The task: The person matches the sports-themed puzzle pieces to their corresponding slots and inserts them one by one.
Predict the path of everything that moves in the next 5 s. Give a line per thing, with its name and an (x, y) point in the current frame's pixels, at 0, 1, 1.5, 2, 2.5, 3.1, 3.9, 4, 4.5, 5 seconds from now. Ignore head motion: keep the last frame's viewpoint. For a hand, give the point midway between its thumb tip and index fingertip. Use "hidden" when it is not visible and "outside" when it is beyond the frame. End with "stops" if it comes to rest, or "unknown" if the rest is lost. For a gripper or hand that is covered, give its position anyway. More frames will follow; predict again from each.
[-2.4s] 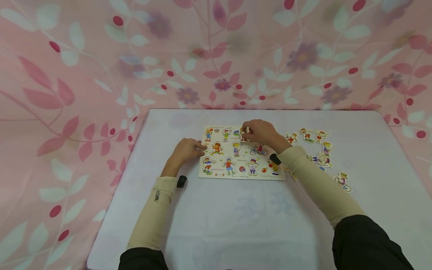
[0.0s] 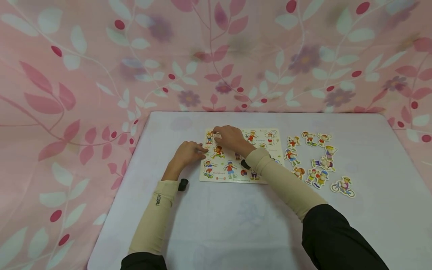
puzzle piece of child in green top: (312, 175) (312, 175) (312, 175) (312, 175) (312, 175) (312, 175) (312, 175) (311, 175) (302, 170) (282, 159)
right hand: (212, 136) (234, 147) (249, 152) (265, 158) (285, 162) (304, 171) (311, 178) (309, 177) (301, 170) (281, 158)

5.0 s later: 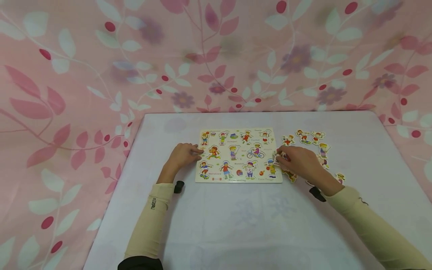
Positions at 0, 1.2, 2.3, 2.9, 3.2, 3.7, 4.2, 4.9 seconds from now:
puzzle piece of child in green top: (276, 158) (238, 141) (222, 138) stops
right hand: (276, 157) (236, 142) (221, 138) (220, 139) (221, 137) (230, 131) (242, 137) (269, 137)

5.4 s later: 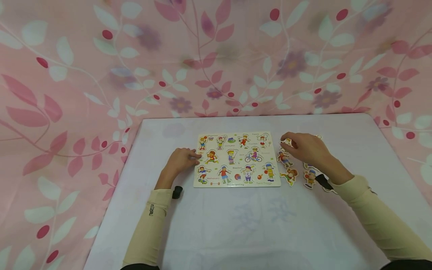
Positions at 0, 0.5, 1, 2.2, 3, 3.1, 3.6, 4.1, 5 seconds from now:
puzzle piece of soccer player in red: (286, 143) (286, 143) (286, 143) (282, 143) (253, 141) (250, 141) (244, 141) stops
right hand: (281, 145) (294, 145) (290, 144) (285, 142) (253, 138) (250, 138) (243, 140) (243, 140) (260, 139)

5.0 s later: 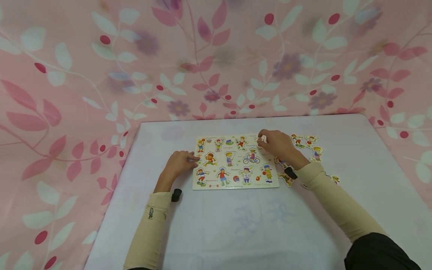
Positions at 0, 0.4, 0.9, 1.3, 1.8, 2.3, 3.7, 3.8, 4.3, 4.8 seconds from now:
puzzle piece of child in white top and red shorts: (311, 142) (311, 142) (311, 141) (312, 140) (312, 141) (312, 140) (274, 143) (272, 143) (265, 141) (260, 141)
right hand: (258, 140) (277, 140) (300, 141) (311, 142) (311, 143) (311, 142) (275, 145) (273, 145) (264, 143) (260, 142)

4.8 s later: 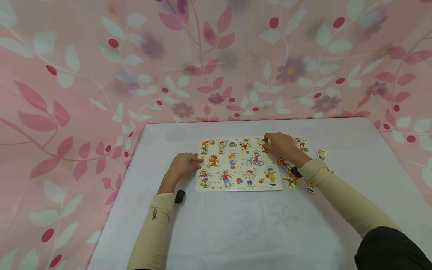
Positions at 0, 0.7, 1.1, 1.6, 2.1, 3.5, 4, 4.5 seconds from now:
puzzle piece of runner in orange: (291, 180) (291, 180) (291, 180) (291, 180) (291, 180) (292, 180) (290, 177) (276, 174)
right hand: (264, 144) (264, 146) (269, 149) (278, 158) (286, 169) (291, 181) (290, 177) (276, 174)

